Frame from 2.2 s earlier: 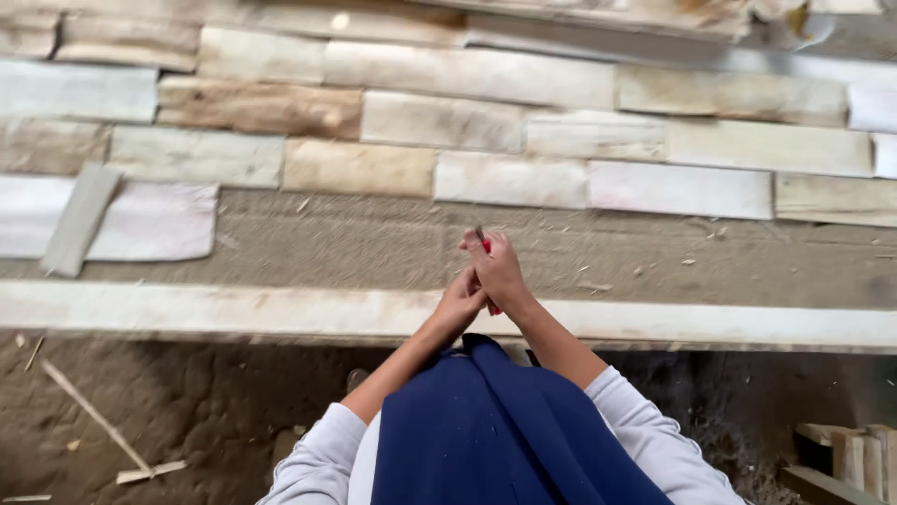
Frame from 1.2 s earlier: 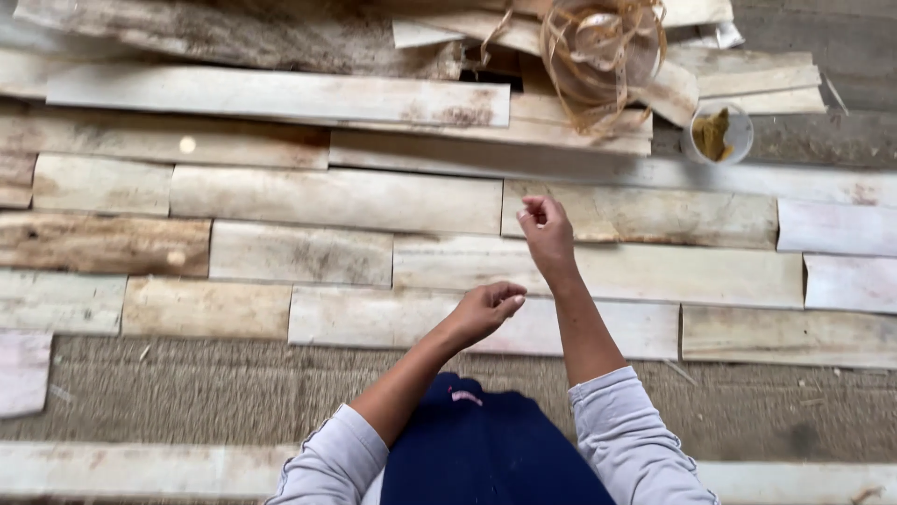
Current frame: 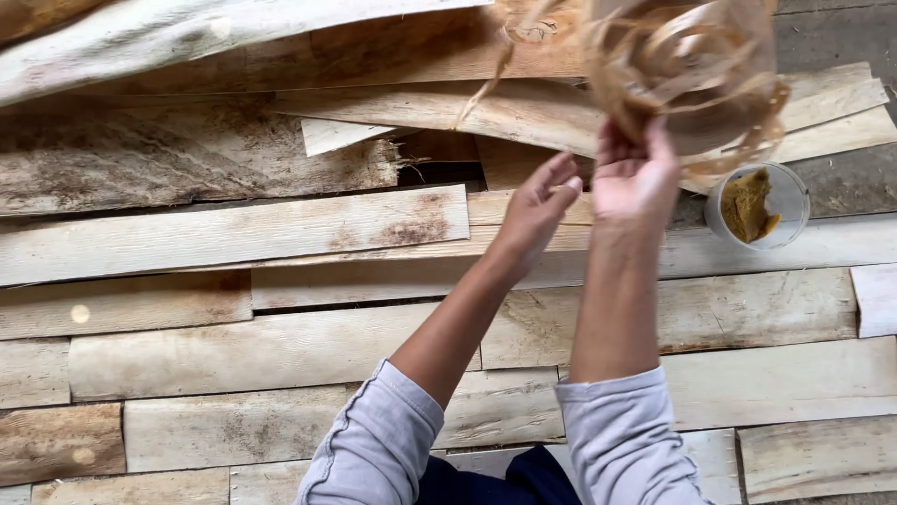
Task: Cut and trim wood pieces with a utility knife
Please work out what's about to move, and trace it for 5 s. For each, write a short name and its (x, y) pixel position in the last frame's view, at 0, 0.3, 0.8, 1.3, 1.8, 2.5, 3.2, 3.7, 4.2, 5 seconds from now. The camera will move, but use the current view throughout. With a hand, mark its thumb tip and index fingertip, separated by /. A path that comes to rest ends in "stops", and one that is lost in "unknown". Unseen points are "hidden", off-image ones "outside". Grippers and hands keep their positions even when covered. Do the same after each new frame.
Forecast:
roll of brown perforated tape: (683, 67) (716, 83) (675, 124) stops
wide whitish veneer sheet: (210, 28) (210, 28) (210, 28) hidden hidden (268, 113) (375, 379) (361, 397) stops
curled dark brown veneer strip: (35, 17) (35, 17) (35, 17) (35, 17) (35, 17) (35, 17) (35, 17) (35, 17) (179, 218) outside
left hand: (584, 180)/(572, 148) (596, 224)/(601, 205) (420, 143)/(421, 130) (306, 144)/(309, 131) (270, 135)/(279, 121) (160, 168)/(183, 182) (364, 447)/(359, 464) (306, 446)/(346, 437) (129, 336)/(163, 318) outside
right hand: (661, 116)/(646, 117) (705, 109)/(701, 103) (512, 92)/(526, 78) (412, 6)/outside outside (564, 139)/(559, 141) (650, 410)/(634, 438) (396, 304)/(403, 290) (218, 205)/(199, 207) outside

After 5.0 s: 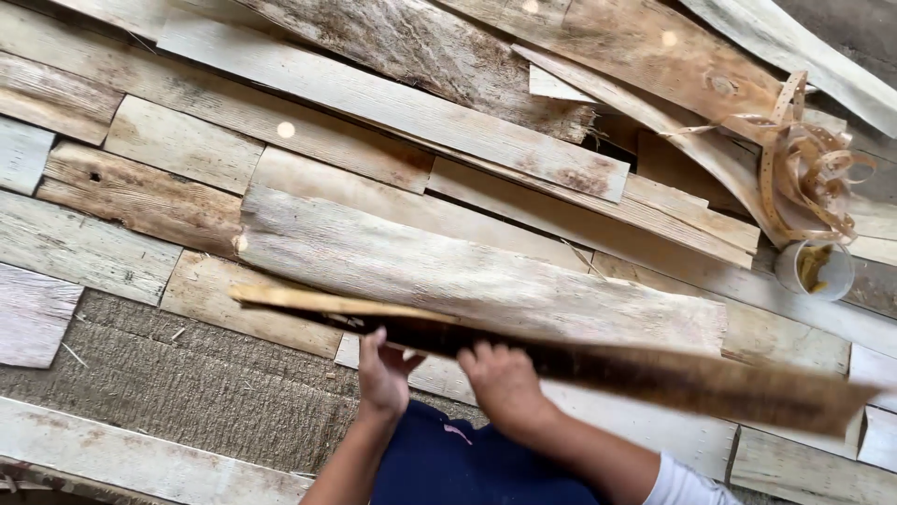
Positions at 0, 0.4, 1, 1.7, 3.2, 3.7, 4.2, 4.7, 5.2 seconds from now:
red utility knife: hidden hidden hidden hidden (489, 483) outside (558, 480) (521, 427) (409, 436)
curled dark brown veneer strip: (554, 359) (547, 408) (551, 356) stops
long tan veneer strip with knots: (582, 31) (582, 31) (582, 31) hidden (438, 351) (456, 355) (498, 398) (512, 409) (482, 425)
left hand: (378, 329)/(395, 328) (373, 349)/(382, 346) (466, 205)/(472, 204) (531, 189)/(538, 185) (509, 446)/(507, 440) (501, 452)/(503, 446) outside/(528, 499) outside (257, 376)/(263, 349)
right hand: (481, 371)/(470, 365) (457, 403)/(453, 390) (644, 104)/(643, 53) unknown

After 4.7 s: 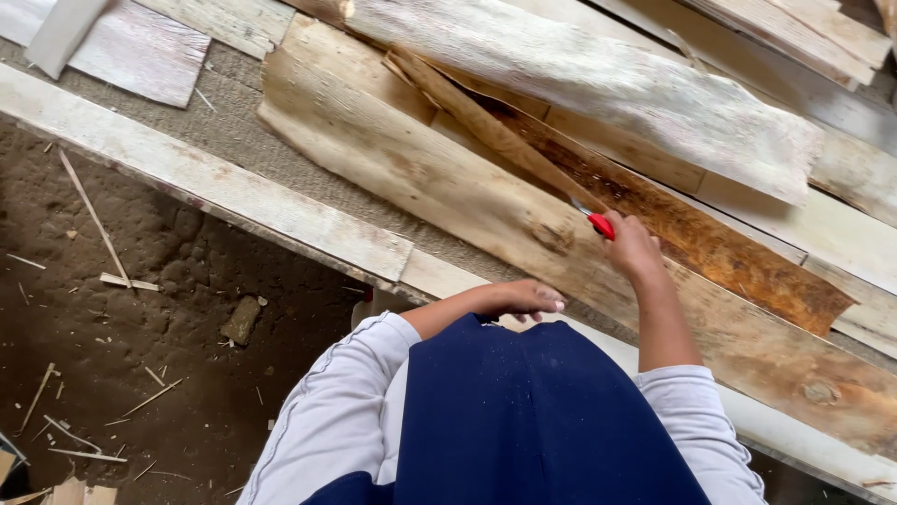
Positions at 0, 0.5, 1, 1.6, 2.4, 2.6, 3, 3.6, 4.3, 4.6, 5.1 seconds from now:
red utility knife: (600, 224) (497, 218) (433, 208) (423, 201) (110, 30) (68, 14) outside (260, 129) (368, 240) (391, 240) (470, 261)
long tan veneer strip with knots: (575, 250) (550, 249) (560, 244) (546, 252) stops
small rectangular wooden guide piece: (67, 28) (67, 28) (67, 28) (67, 28) (75, 19) (97, 14) outside (281, 89) (373, 206) (401, 208) (464, 228)
left hand: (564, 305)/(561, 298) (373, 139)/(382, 111) (346, 109)/(354, 83) (292, 133)/(297, 104) (71, 49)/(56, 20) (43, 40)/(23, 9) (47, 25)/(42, 20) (230, 99)/(237, 83) (250, 106)/(244, 86) (326, 175)/(341, 156) (403, 238)/(429, 210)
right hand: (603, 247)/(599, 226) (495, 231)/(496, 212) (433, 222)/(437, 204) (416, 208)/(421, 196) (107, 44)/(102, 20) (76, 23)/outside outside (237, 115)/(257, 115) (349, 228)/(372, 224) (374, 225)/(390, 223) (451, 252)/(469, 252)

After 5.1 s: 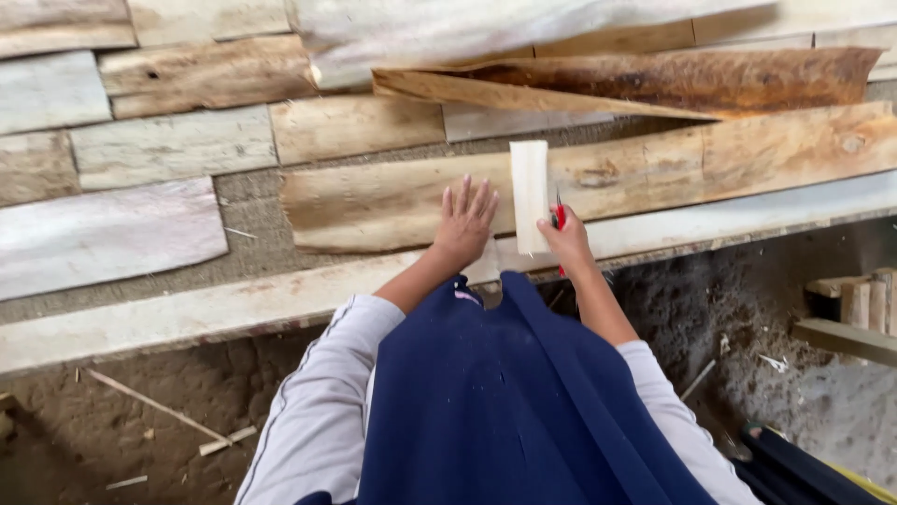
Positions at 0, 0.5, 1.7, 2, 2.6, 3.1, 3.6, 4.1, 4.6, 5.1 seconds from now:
red utility knife: (559, 219) (547, 222) (557, 185) (560, 183) (567, 216) (572, 198) (558, 185) (550, 177) (552, 224) (556, 237)
small rectangular wooden guide piece: (530, 196) (545, 175) (542, 191) (537, 190) stops
left hand: (488, 238)/(496, 200) (522, 221)/(526, 179) (525, 225)/(532, 183) (526, 227)/(531, 184) (523, 228)/(527, 185) (523, 238)/(529, 182) (523, 237)/(529, 181) (525, 237)/(529, 181) (524, 235)/(529, 180) (513, 245)/(528, 181)
right hand: (540, 222)/(550, 212) (532, 223)/(542, 204) (544, 197)/(546, 170) (547, 195)/(550, 168) (554, 222)/(560, 210) (560, 203)/(568, 197) (544, 191)/(558, 182) (537, 182)/(550, 175) (545, 237)/(557, 229) (550, 254)/(562, 249)

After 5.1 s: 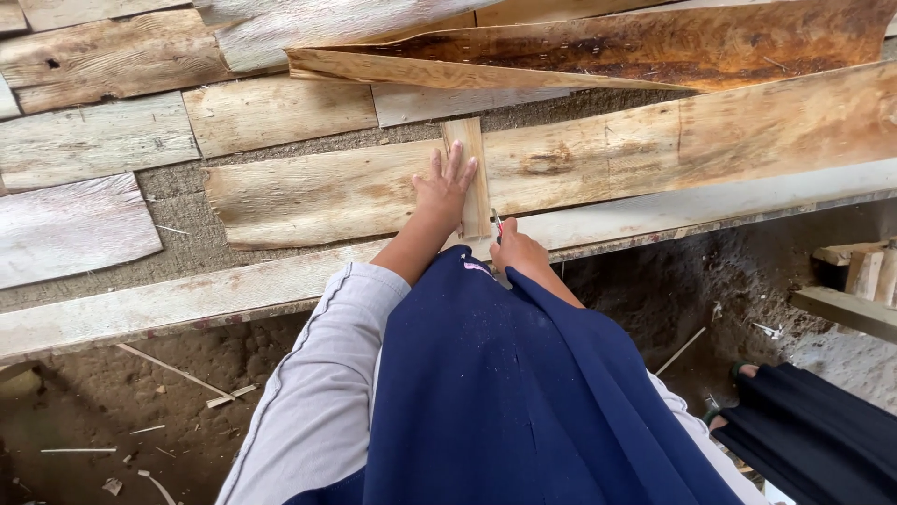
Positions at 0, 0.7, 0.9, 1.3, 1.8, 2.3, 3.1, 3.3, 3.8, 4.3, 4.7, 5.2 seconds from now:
red utility knife: (499, 229) (497, 230) (497, 229) (498, 234) (490, 159) (487, 159) (495, 234) (500, 234) (488, 162) (501, 205) (488, 202) (496, 240)
left hand: (456, 236)/(473, 166) (447, 232)/(471, 165) (451, 233)/(472, 165) (470, 226)/(473, 163) (470, 226)/(474, 164) (468, 225)/(472, 166) (457, 197)/(474, 162) (452, 199)/(473, 160) (453, 206)/(474, 160) (457, 203)/(474, 163) (461, 195)/(474, 163) (454, 195)/(473, 162)
right hand: (491, 247)/(506, 241) (490, 248)/(505, 242) (491, 247)/(504, 243) (493, 248)/(507, 241) (480, 169)/(497, 164) (474, 164)/(492, 160) (488, 252)/(502, 247) (489, 242)/(503, 239) (477, 164)/(492, 161) (478, 171)/(493, 166) (482, 213)/(496, 208) (488, 252)/(502, 247)

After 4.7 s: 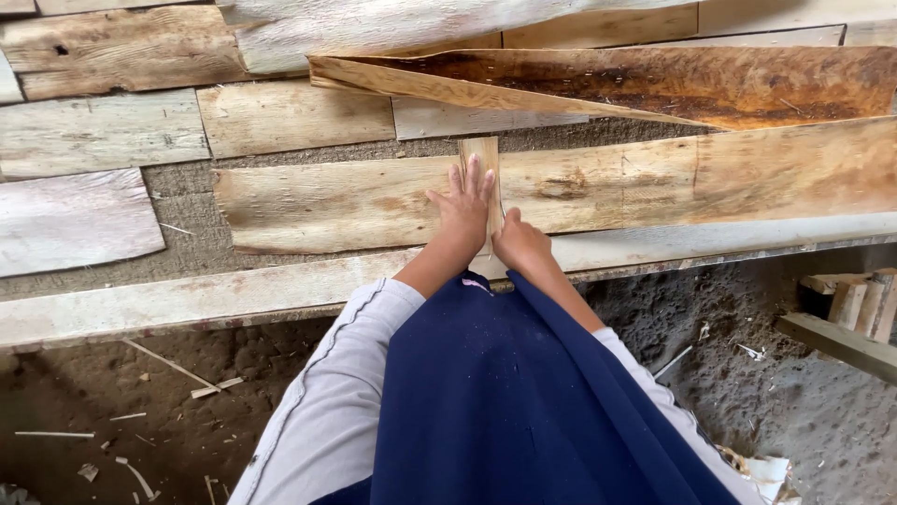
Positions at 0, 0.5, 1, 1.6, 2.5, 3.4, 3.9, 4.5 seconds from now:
red utility knife: (502, 224) (505, 262) (574, 257) (577, 268) (587, 268) (506, 233) (504, 248) (508, 249)
right hand: (495, 235)/(508, 231) (497, 274)/(511, 269) (571, 238)/(589, 242) (584, 238)/(601, 247) (588, 246)/(599, 247) (504, 241)/(512, 241) (501, 261)/(507, 259) (513, 264)/(512, 264)

